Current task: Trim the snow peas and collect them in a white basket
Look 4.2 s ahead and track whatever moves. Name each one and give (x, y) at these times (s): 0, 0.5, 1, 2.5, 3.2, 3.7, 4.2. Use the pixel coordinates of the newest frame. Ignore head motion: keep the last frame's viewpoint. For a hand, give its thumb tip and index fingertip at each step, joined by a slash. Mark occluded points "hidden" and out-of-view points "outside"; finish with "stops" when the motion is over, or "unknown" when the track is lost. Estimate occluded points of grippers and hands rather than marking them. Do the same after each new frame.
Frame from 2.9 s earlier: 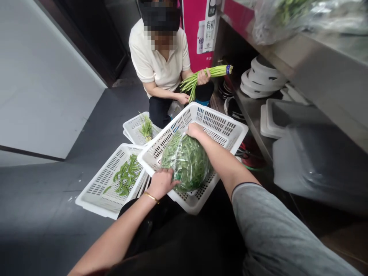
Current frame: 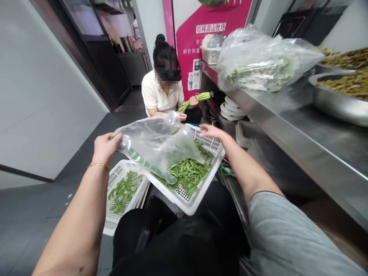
clear plastic bag with green print: (158, 144) (151, 145) (158, 163) (185, 130) (230, 121) (229, 158) (227, 181)
pile of snow peas: (185, 173) (185, 173) (185, 173) (185, 173) (180, 169) (180, 166) (185, 161)
left hand: (125, 136)/(123, 138) (109, 152)/(110, 155) (122, 167)/(124, 165) (145, 136)/(143, 133) (165, 173)/(166, 170) (174, 203)/(175, 193) (178, 203)/(177, 193)
right hand: (197, 137)/(196, 130) (199, 143)/(198, 146) (172, 146)/(173, 142) (195, 112)/(194, 112) (235, 127)/(233, 123) unknown

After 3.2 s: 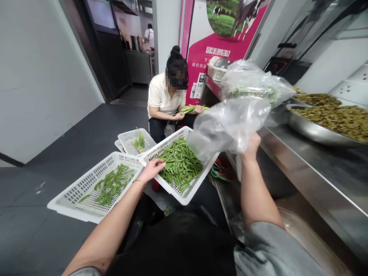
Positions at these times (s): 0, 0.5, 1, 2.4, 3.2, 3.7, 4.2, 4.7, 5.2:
clear plastic bag with green print: (229, 127) (221, 162) (217, 182) (213, 181) stops
white perforated plastic basket: (181, 163) (181, 162) (185, 158) (174, 166) stops
pile of snow peas: (180, 163) (179, 161) (184, 157) (172, 166) stops
green snow pea pods, handful: hidden hidden hidden (164, 203) (164, 209) (162, 236) (154, 206) (164, 206) (136, 201)
left hand: (167, 164)/(166, 162) (171, 193)/(172, 185) (175, 193)/(173, 185) (169, 193)/(173, 198) (165, 196)/(169, 202) (163, 224)/(168, 227) (148, 201)/(152, 204) (163, 209)/(161, 213) (140, 196)/(140, 196)

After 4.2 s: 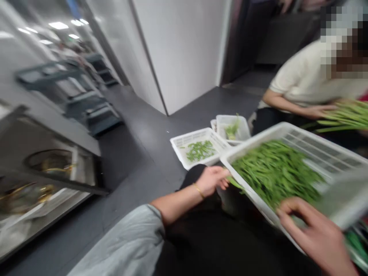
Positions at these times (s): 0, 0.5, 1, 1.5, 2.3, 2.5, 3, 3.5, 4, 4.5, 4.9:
green snow pea pods, handful: (235, 183) (245, 192) (219, 166) (229, 172) (241, 183) (228, 166) (236, 179) (227, 171) (235, 172) (239, 176) (238, 179)
green snow pea pod: hidden hidden hidden hidden (247, 197) (236, 177) (251, 181) hidden hidden hidden hidden
green snow pea pod: hidden hidden hidden hidden hidden hidden hidden hidden hidden (260, 183) (242, 196)
left hand: (233, 175)/(232, 181) (244, 194)/(238, 195) (224, 166)/(223, 166) (242, 177)/(242, 178) (250, 187)/(249, 194) (238, 172)/(237, 175) (245, 182)/(243, 185) (229, 168)/(230, 170) (246, 178)/(242, 181) (253, 182)/(250, 184) (250, 186)/(248, 192)
right hand: (277, 212)/(280, 217) (252, 190)/(255, 205) (252, 212)/(255, 211) (262, 178)/(263, 182) (260, 189)/(258, 193) (291, 196)/(290, 198) (263, 181)/(254, 186) (264, 193)/(265, 193) (275, 184)/(279, 192) (262, 195)/(265, 203) (258, 184)/(257, 186)

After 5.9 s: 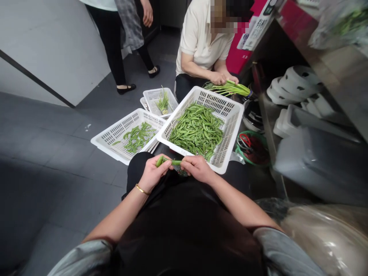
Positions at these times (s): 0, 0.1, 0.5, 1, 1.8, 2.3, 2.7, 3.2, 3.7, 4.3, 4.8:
green snow pea pods, handful: (160, 161) (169, 170) (152, 155) (157, 160) (165, 162) (154, 159) (161, 163) (152, 158) (161, 154) (168, 155) (171, 166)
green snow pea pod: hidden hidden hidden hidden (173, 176) (167, 162) (177, 163) hidden hidden hidden hidden
green snow pea pod: hidden hidden hidden hidden hidden hidden hidden hidden hidden (182, 158) (180, 177)
left hand: (174, 163)/(173, 166) (180, 174)/(177, 177) (159, 151)/(158, 156) (166, 159)/(165, 158) (180, 164)/(180, 170) (166, 152)/(166, 156) (175, 164)/(173, 164) (156, 152)/(157, 157) (174, 155)/(169, 158) (180, 157)/(176, 156) (183, 171)/(179, 171)
right hand: (182, 161)/(184, 169) (182, 161)/(185, 170) (186, 171)/(188, 174) (189, 144)/(191, 146) (182, 159)/(183, 162) (198, 161)/(197, 158) (183, 160)/(182, 166) (185, 175)/(181, 169) (195, 139)/(196, 140) (185, 161)/(188, 161) (187, 175)/(190, 180)

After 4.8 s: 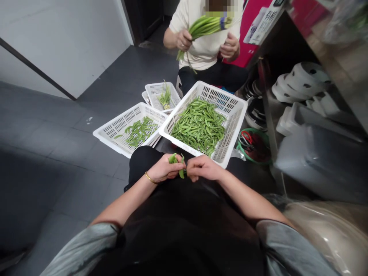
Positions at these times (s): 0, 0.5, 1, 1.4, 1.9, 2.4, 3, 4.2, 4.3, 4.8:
green snow pea pods, handful: (173, 159) (172, 163) (172, 168) (148, 149) (163, 148) (167, 154) (169, 162) (149, 152) (146, 151) (155, 152)
green snow pea pod: (182, 170) (174, 172) (181, 164) hidden hidden hidden hidden hidden hidden hidden
green snow pea pod: hidden hidden hidden hidden hidden (180, 162) (178, 171) hidden hidden hidden
left hand: (185, 165)/(181, 165) (183, 171)/(182, 175) (181, 172)/(183, 171) (151, 141)/(153, 142) (174, 149)/(173, 152) (180, 154)/(180, 158) (180, 162)/(179, 167) (157, 143)/(153, 147) (152, 142)/(151, 146) (167, 147)/(166, 149)
right hand: (189, 168)/(192, 173) (184, 170)/(186, 171) (184, 164)/(187, 172) (189, 168)/(193, 168) (200, 125)/(200, 127) (184, 153)/(183, 152) (181, 161)/(183, 165) (187, 159)/(189, 164) (190, 166)/(190, 164) (188, 135)/(190, 137)

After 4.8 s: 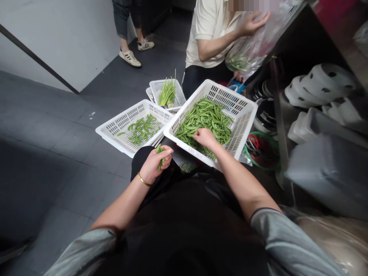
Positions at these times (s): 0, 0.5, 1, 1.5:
green snow pea pods, handful: (160, 156) (171, 166) (173, 167) (163, 159)
green snow pea pod: hidden (185, 169) (184, 167) (175, 158)
left hand: (173, 151)/(171, 152) (186, 165)/(181, 169) (182, 160)/(177, 165) (177, 157)/(172, 163)
right hand: (194, 137)/(196, 139) (192, 161)/(192, 160) (193, 164)/(198, 170) (184, 165)/(184, 168)

